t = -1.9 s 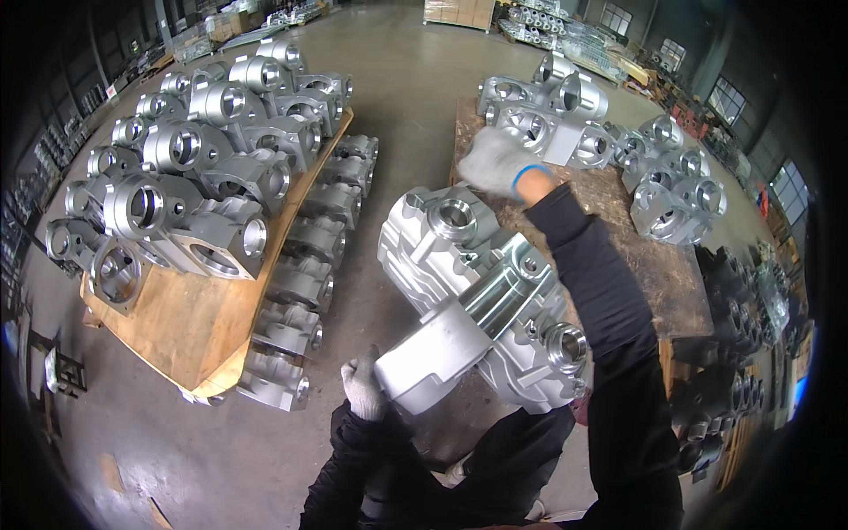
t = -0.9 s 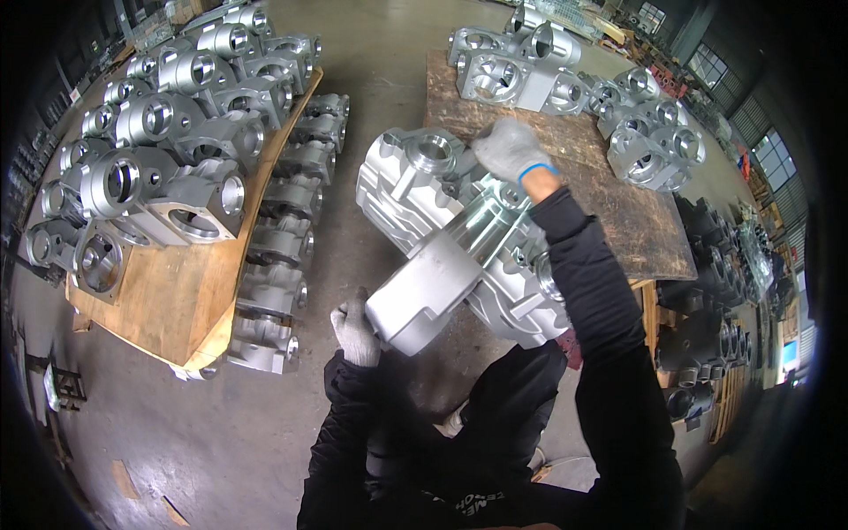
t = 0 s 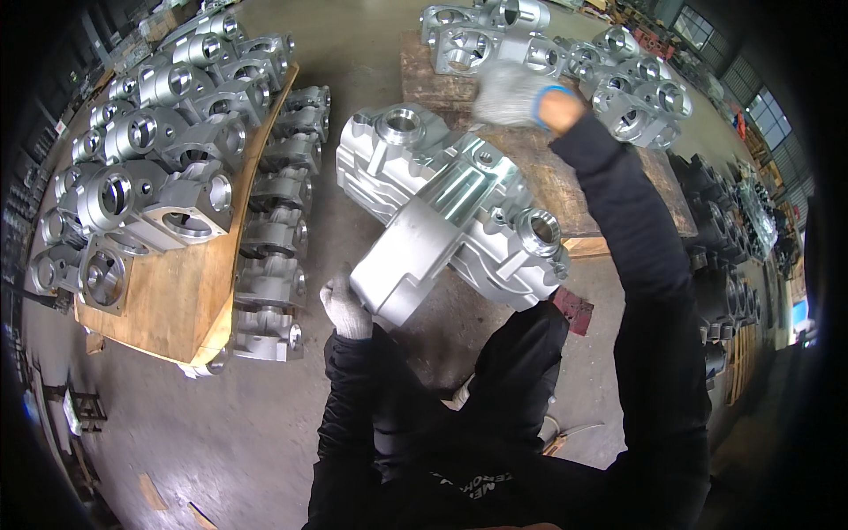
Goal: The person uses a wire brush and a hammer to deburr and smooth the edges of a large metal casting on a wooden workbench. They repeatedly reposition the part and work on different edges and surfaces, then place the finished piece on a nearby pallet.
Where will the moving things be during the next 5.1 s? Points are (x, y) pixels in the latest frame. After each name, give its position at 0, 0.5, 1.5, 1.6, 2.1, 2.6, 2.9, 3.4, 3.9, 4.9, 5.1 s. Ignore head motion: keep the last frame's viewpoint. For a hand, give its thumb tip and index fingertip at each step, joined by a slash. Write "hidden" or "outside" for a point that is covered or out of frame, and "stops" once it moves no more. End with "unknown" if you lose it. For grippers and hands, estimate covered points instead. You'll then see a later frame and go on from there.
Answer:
large silver metal casting: (441, 212) (439, 212) (431, 212) (424, 211) (410, 212) (402, 212) (398, 210) (402, 210) (405, 208) (488, 171) (456, 149)
hand file with dark handle: (473, 122) (505, 136) (550, 189) (555, 200) (560, 209) (563, 223) (560, 235) (568, 271) (548, 273) (600, 291) (562, 366)
left hand: (344, 264)/(348, 286) (342, 265)/(351, 273) (322, 268)/(335, 259) (329, 271)/(331, 261) (317, 272)/(329, 262) (308, 266)/(322, 253) (306, 267)/(320, 255) (306, 265)/(320, 252) (314, 263)/(321, 251) (395, 112)/(393, 105) (352, 50)/(349, 53)
right hand: (475, 113)/(488, 110) (514, 145)/(515, 142) (551, 196)/(547, 188) (555, 203)/(553, 197) (560, 223)/(554, 220) (565, 231)/(558, 227) (567, 243)/(557, 239) (570, 299)/(567, 278) (544, 315)/(551, 287) (599, 328)/(605, 308) (560, 368)/(563, 360)

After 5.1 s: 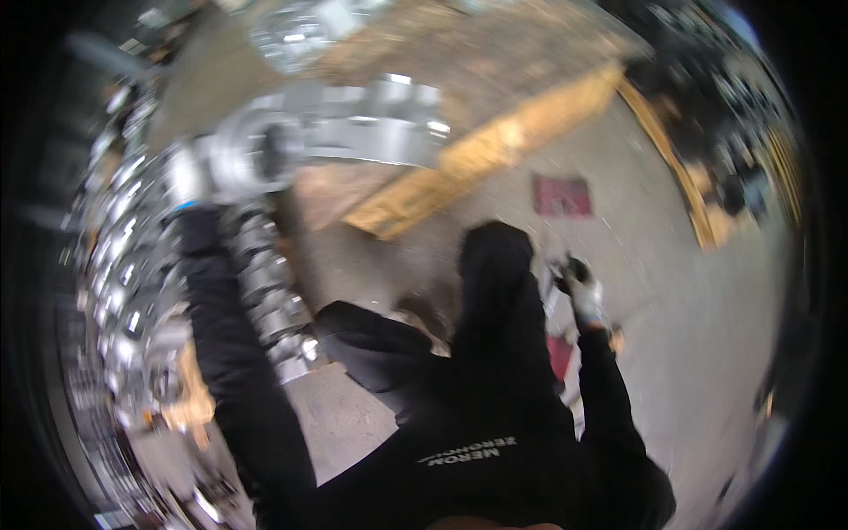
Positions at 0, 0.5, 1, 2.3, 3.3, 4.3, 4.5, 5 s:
large silver metal casting: (325, 132) (294, 130) (288, 133) (365, 141) (364, 101) (360, 124) stops
hand file with dark handle: (567, 265) (565, 342) (565, 319) (521, 50) (480, 28) (519, 89) (471, 55) (468, 51)
left hand: (189, 141)/(195, 138) (167, 94)/(179, 94) (155, 112)/(173, 110) (246, 193)/(265, 195) (322, 155)/(304, 153) (330, 183)/(299, 179) stops
right hand: (564, 269)/(566, 257) (550, 349)/(564, 344) (555, 322)/(560, 320) (508, 74)/(502, 86) (472, 44)/(481, 54) (551, 112)/(535, 94) (501, 75)/(484, 59) (497, 72)/(479, 56)

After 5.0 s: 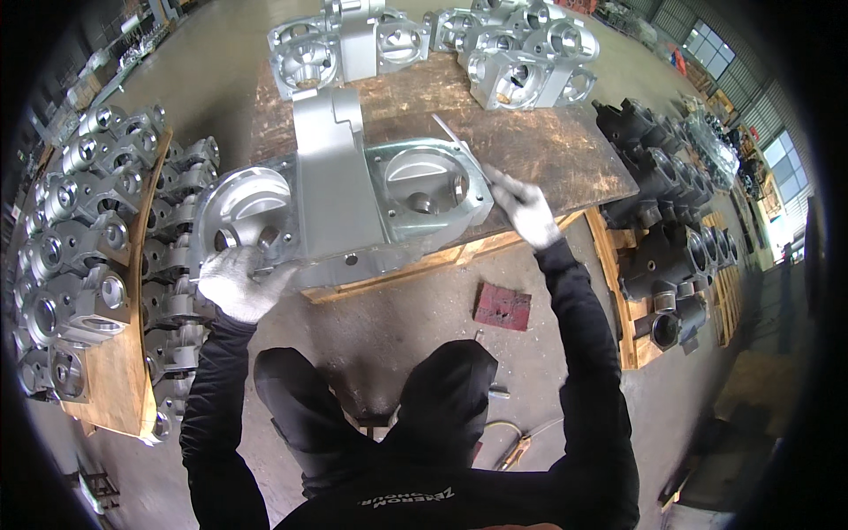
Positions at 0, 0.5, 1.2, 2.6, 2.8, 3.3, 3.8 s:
large silver metal casting: (339, 205) (336, 203) (328, 210) (326, 212) (327, 211) (325, 209) (318, 210)
hand file with dark handle: (477, 162) (512, 215) (492, 235) (417, 257) (464, 207) (475, 146) (414, 143)
left hand: (293, 263)/(257, 245) (294, 266)/(261, 242) (304, 257)/(266, 251) (315, 260)/(274, 259) (314, 260)/(275, 261) (312, 262)/(274, 249) (317, 267)/(275, 253)
right hand: (496, 194)/(485, 170) (527, 250)/(520, 228) (494, 255)/(496, 223) (416, 290)/(418, 256) (471, 245)/(470, 223) (459, 150)/(468, 152) (431, 158)/(442, 151)

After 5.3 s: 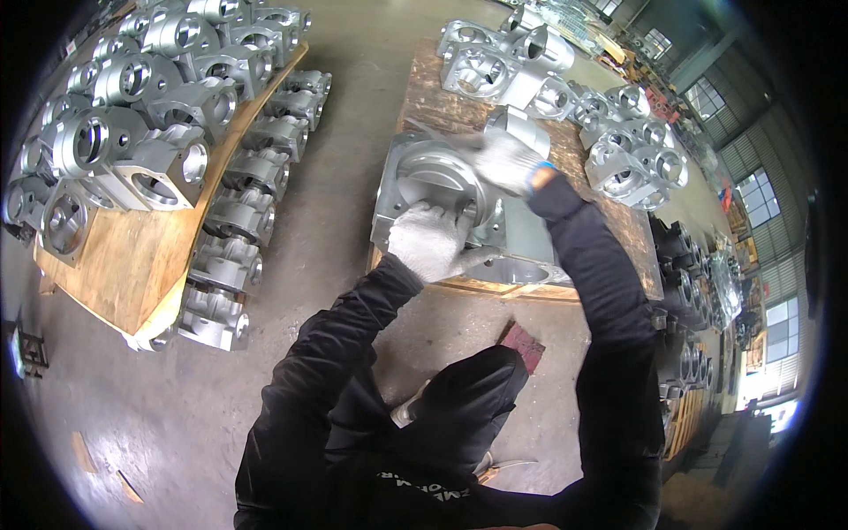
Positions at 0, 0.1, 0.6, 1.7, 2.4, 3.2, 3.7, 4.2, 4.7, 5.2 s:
large silver metal casting: (484, 205) (497, 210) (485, 211) (479, 213) (475, 195) (500, 200) (495, 201) (496, 206) (488, 204) (488, 204)
hand file with dark handle: (453, 142) (529, 174) (439, 133) (423, 184) (412, 178) (378, 244) (377, 250) (375, 288) (498, 290) (509, 281)
left hand: (494, 254)/(459, 224) (495, 255)/(460, 224) (499, 256)/(460, 225) (495, 241)/(476, 214) (495, 201)/(490, 168) (443, 169)/(433, 153) (436, 177)/(422, 162) (425, 180)/(429, 144) (503, 274)/(499, 297) (514, 266)/(510, 298)
right hand: (470, 163)/(468, 157) (521, 178)/(515, 167) (446, 141)/(436, 137) (452, 202)/(429, 181) (434, 202)/(414, 181) (385, 233)/(372, 238) (382, 229)/(368, 233) (381, 287)/(374, 300) (510, 323)/(508, 303) (515, 316)/(512, 307)

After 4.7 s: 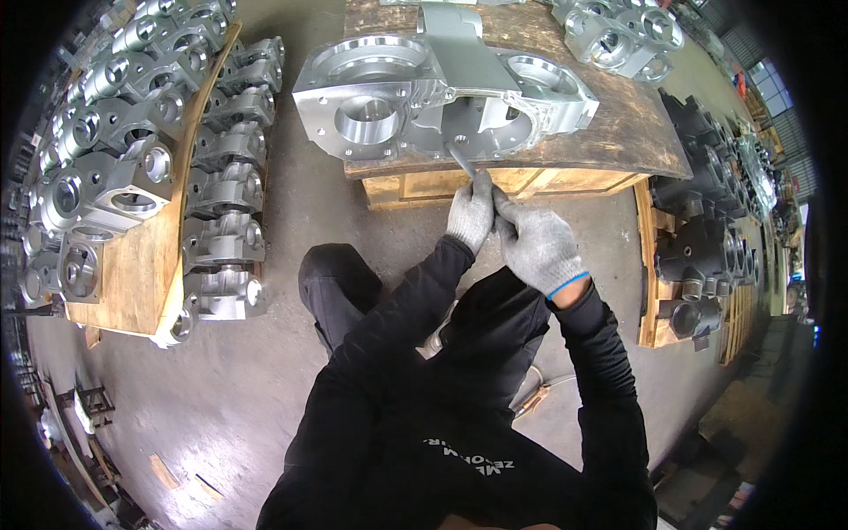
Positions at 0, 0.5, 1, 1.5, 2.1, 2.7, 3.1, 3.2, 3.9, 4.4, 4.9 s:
hand file with dark handle: (482, 182) (489, 168) (506, 200) (602, 167) (584, 119) (553, 98) (584, 100) (572, 104) (564, 108) (590, 94) (590, 127)
left hand: (484, 163)/(493, 192) (492, 151)/(502, 189) (504, 171)/(497, 208) (434, 71)/(409, 49) (409, 81)/(398, 75) (420, 116)/(396, 115) (412, 116)/(391, 118) (410, 116)/(390, 119) (405, 112)/(388, 113) (399, 112)/(385, 112) (487, 19)/(500, 32)
right hand: (502, 215)/(495, 193) (503, 205)/(499, 196) (517, 253)/(530, 211) (596, 208)/(606, 185) (595, 148)/(587, 129) (568, 126)/(569, 123) (598, 122)/(602, 124) (585, 117)/(588, 119) (571, 126)/(571, 129) (601, 113)/(597, 104) (600, 117)/(574, 112)

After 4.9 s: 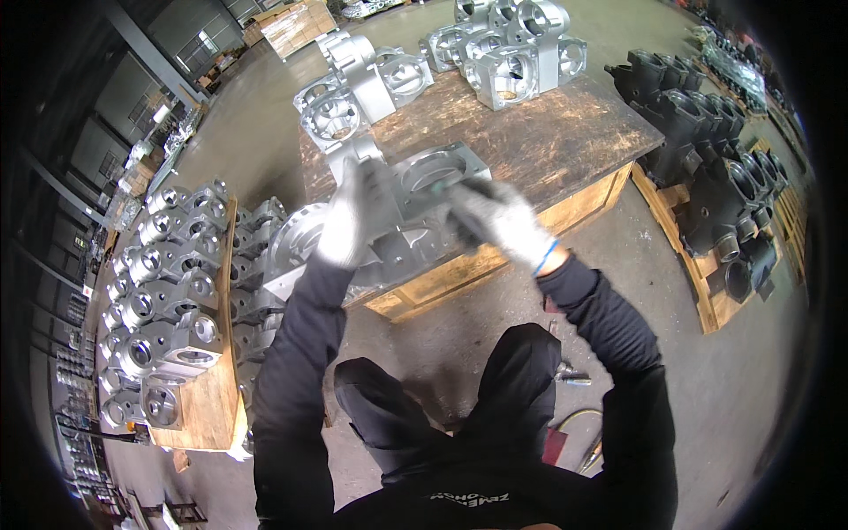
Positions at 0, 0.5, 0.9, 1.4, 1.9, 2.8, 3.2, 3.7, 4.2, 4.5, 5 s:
large silver metal casting: (378, 225) (393, 228) (391, 239) (376, 228) (382, 235) (381, 201) (371, 251) (377, 263) (383, 256) (380, 251) (381, 248)
hand file with dark handle: (457, 205) (470, 142) (471, 162) (475, 171) (490, 176) (389, 106) (467, 166) (466, 147) (461, 146) (475, 148) (469, 148)
left hand: (349, 165)/(374, 161) (412, 172)/(410, 172) (441, 188)/(444, 183) (454, 198)/(449, 198) (430, 217)/(434, 215) (367, 133)/(364, 135) (336, 245)/(338, 246) (344, 266)/(337, 260) (341, 257)/(338, 258) (346, 251)/(341, 253) (346, 247)/(340, 245)
right hand: (451, 195)/(443, 199) (462, 133)/(471, 134) (475, 173)/(469, 161) (472, 176)/(472, 167) (484, 179)/(485, 169) (406, 124)/(404, 94) (442, 181)/(446, 183) (457, 180)/(456, 182) (458, 181)/(461, 181) (463, 184)/(462, 184) (456, 174)/(452, 177)

